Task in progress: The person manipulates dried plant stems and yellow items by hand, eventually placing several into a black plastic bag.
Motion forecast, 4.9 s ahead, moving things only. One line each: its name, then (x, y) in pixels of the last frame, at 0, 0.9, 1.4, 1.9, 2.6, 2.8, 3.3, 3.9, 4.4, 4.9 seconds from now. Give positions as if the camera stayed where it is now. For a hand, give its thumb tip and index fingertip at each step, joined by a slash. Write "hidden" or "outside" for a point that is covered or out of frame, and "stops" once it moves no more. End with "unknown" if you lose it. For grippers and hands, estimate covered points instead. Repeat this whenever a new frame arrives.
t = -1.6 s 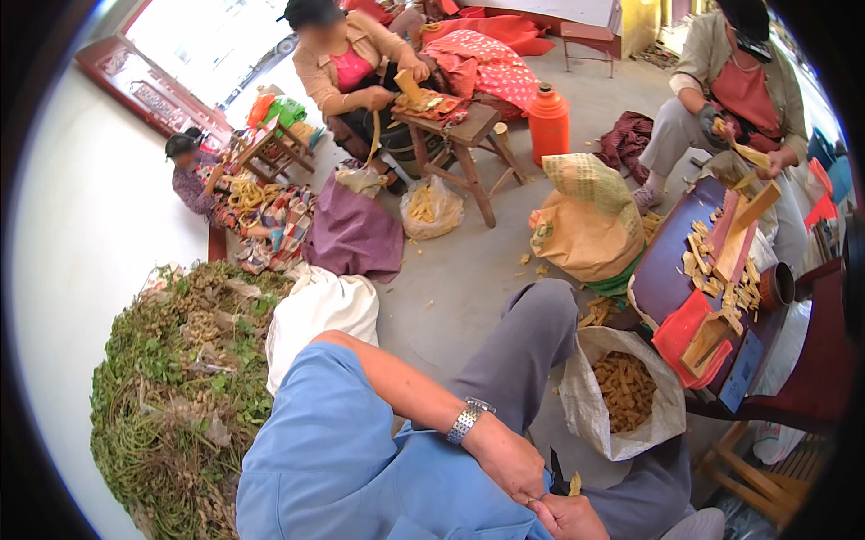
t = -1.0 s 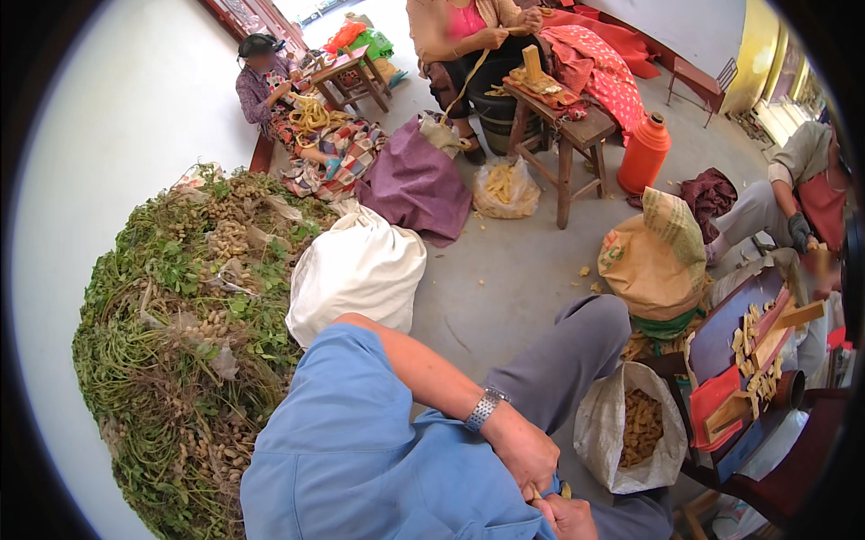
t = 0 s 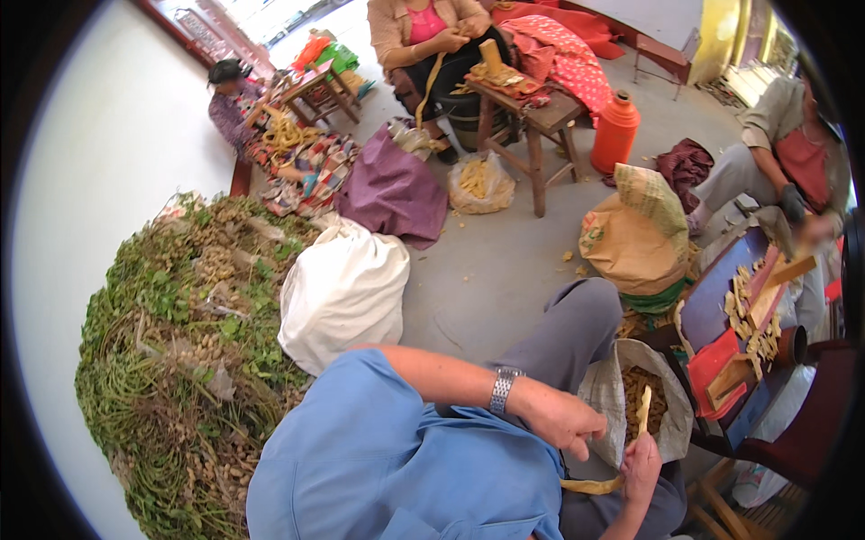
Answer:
long yellow dried strip: (619, 475) (621, 466) (609, 434) (608, 446) (600, 460) (596, 465) (606, 460) (613, 454) (617, 444) (601, 449)
left hand: (582, 459)/(589, 442) (607, 490)/(600, 495) (617, 429)/(619, 445) (610, 435)/(611, 451) (583, 459)/(582, 462) (594, 454)/(605, 454) (604, 451)/(611, 451) (611, 449)/(608, 445) (628, 430)/(619, 438) (613, 427)/(598, 435)
right hand: (647, 435)/(632, 454) (674, 421)/(657, 428) (651, 447)/(651, 446) (586, 470)/(592, 463) (613, 458)/(608, 462) (612, 461)/(594, 458) (602, 459)/(602, 463) (624, 465)/(610, 458) (607, 456)/(601, 457) (596, 465)/(592, 470)

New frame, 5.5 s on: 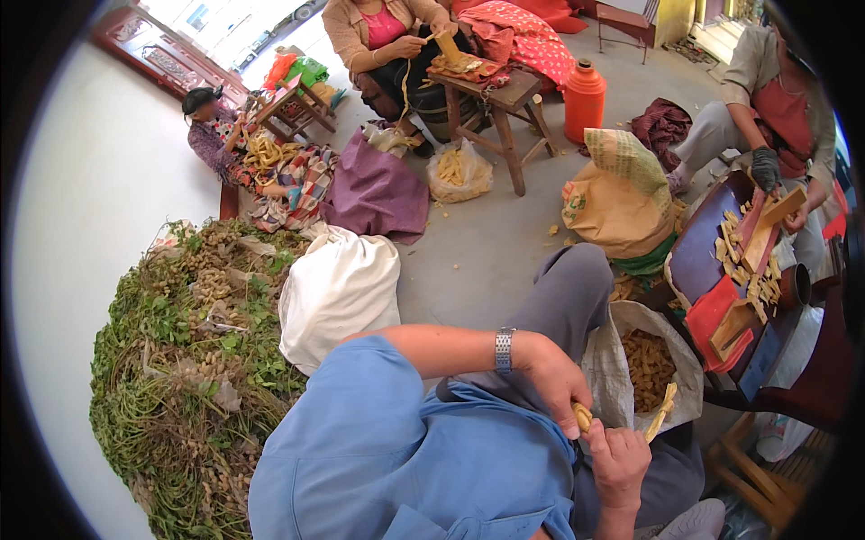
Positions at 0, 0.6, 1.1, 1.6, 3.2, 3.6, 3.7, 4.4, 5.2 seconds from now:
long yellow dried strip: (585, 420) (567, 458) (580, 446) (577, 444) (565, 445) (556, 442) (557, 446) (553, 484) (545, 477)
left hand: (575, 442)/(569, 428) (554, 469)/(543, 465) (577, 454)/(553, 451) (571, 437)/(540, 433) (542, 467)/(566, 452) (532, 459)/(547, 446) (539, 462)/(549, 447) (519, 501)/(527, 496) (515, 489)/(540, 471)
right hand: (589, 439)/(596, 428) (564, 472)/(581, 475) (581, 455)/(599, 472) (579, 452)/(590, 463) (568, 454)/(571, 441) (557, 448)/(566, 453) (556, 451)/(565, 456) (564, 467)/(559, 463) (552, 483)/(558, 476)

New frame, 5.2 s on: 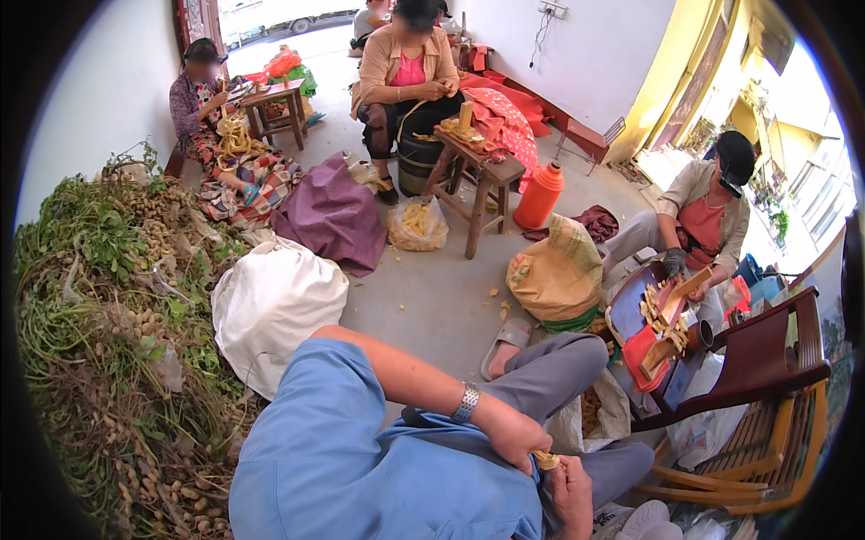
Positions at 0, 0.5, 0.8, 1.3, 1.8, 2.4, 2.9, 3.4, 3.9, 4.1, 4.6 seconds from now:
long yellow dried strip: (546, 460) (546, 473) (540, 475) (539, 481) (558, 465) (568, 438) (575, 429) (647, 373) (666, 358) (654, 363) (651, 376)
left hand: (526, 473)/(539, 457) (536, 477)/(534, 469) (534, 478)/(530, 470) (525, 480)/(517, 469) (557, 468)/(541, 458) (580, 441)/(561, 439) (583, 432)/(556, 421) (644, 363)/(644, 361) (660, 345)/(654, 346) (653, 350)/(643, 349) (642, 352)/(631, 350)
right hand: (552, 465)/(553, 461) (552, 477)/(557, 481) (549, 485)/(551, 489) (540, 491)/(546, 497) (561, 479)/(565, 486) (569, 446)/(561, 450) (582, 443)/(581, 448) (647, 390)/(652, 388) (669, 365)/(674, 365) (657, 370)/(656, 380) (650, 384)/(647, 394)

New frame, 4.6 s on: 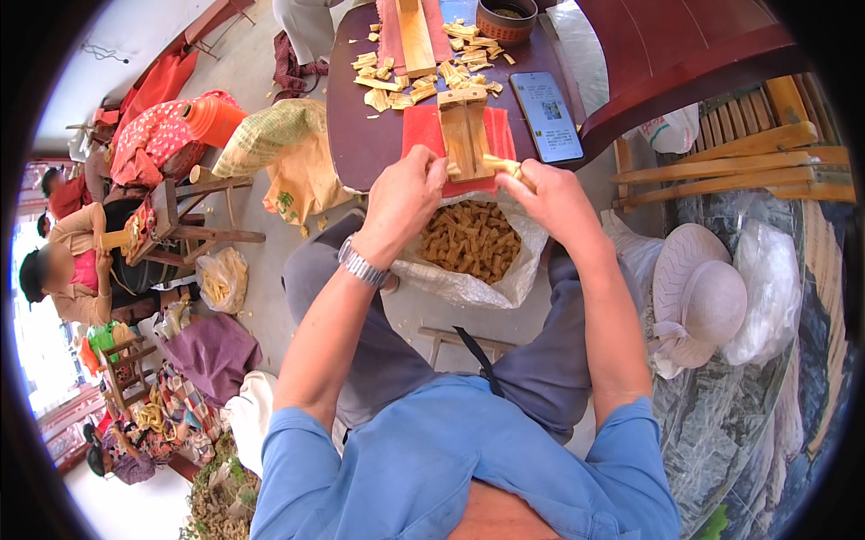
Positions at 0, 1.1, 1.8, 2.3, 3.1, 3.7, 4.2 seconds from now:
long yellow dried strip: (497, 165) (492, 342) (487, 178) (476, 141) (498, 172) hidden hidden
left hand: (443, 162)/(432, 169) (484, 352)/(459, 360) (468, 181)/(466, 179) (460, 143)/(454, 144) (457, 169)/(448, 154) (331, 278)/(307, 255) (369, 341)/(319, 308)
right hand: (507, 181)/(522, 186) (498, 358)/(498, 352) (516, 191)/(516, 172) (502, 144)/(502, 134) (508, 186)/(515, 166) (487, 274)/(487, 259) (512, 334)/(518, 323)

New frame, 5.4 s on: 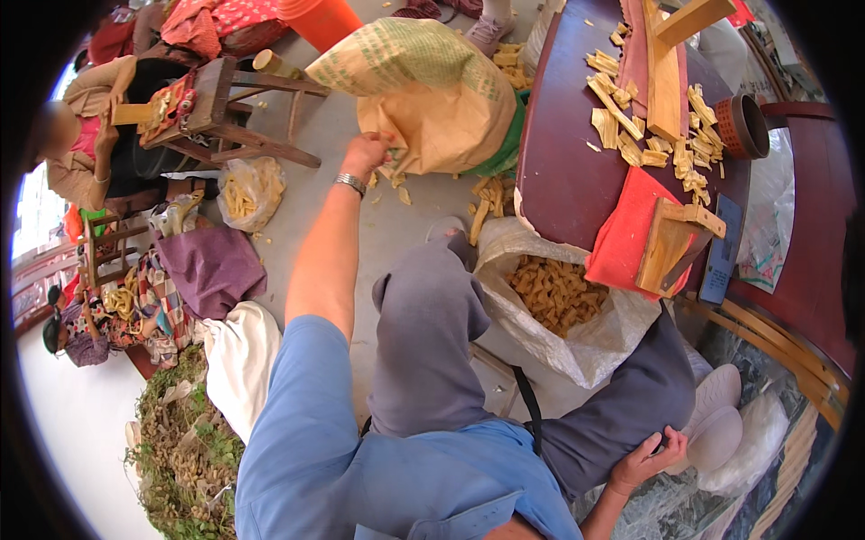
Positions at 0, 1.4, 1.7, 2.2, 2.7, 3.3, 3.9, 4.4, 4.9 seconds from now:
tan woven sack with green print: (426, 101) (299, 277) (333, 261) (338, 234) stops
left hand: (393, 141)/(392, 140) (446, 394)/(448, 387) (339, 312)/(334, 310) (365, 269)/(362, 262) (439, 358)/(425, 322) (489, 337)/(493, 303) (327, 517)/(326, 504) outside (299, 531)/(313, 531)
right hand: (658, 437)/(669, 431) (652, 436)/(665, 426) (649, 428)/(664, 418) (644, 445)/(659, 437) (614, 438)/(628, 429) (617, 438)/(618, 432) (634, 484)/(631, 476) (731, 408)/(729, 408) (639, 455)/(644, 442)

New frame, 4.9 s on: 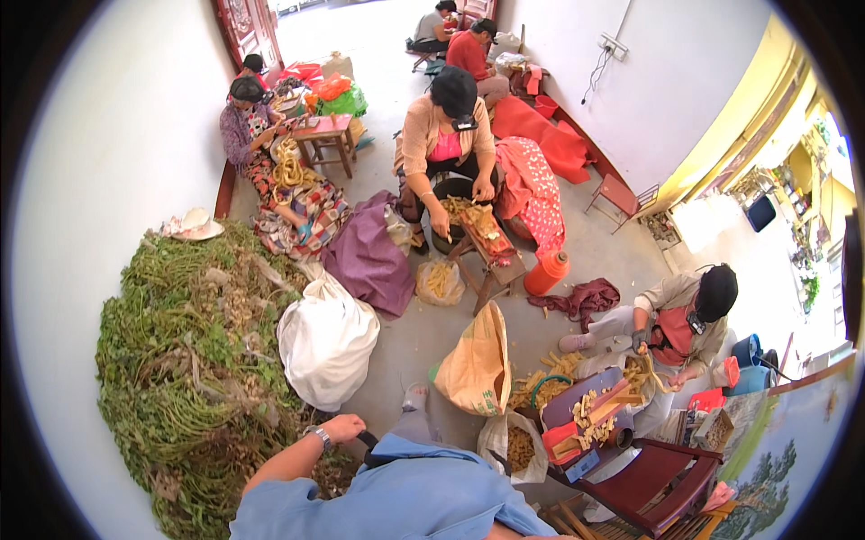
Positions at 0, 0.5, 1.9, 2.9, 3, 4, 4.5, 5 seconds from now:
white cloth: (327, 340) (327, 340) (319, 334) (353, 324) (357, 316) (367, 307) (368, 298) (368, 298)
left hand: (363, 430)/(361, 436) (321, 438)/(323, 441) (318, 376)/(304, 378) (381, 332)/(383, 332) (383, 329)/(384, 328) (317, 342)/(317, 345) (324, 332)/(310, 323) (337, 360)/(335, 363)
right hand: (515, 504)/(516, 505) (502, 442)/(504, 448) (462, 427)/(467, 432) (388, 331)/(398, 330) (382, 320)/(394, 319) (392, 306)/(398, 301) (330, 335)/(334, 336) (405, 320)/(411, 321)

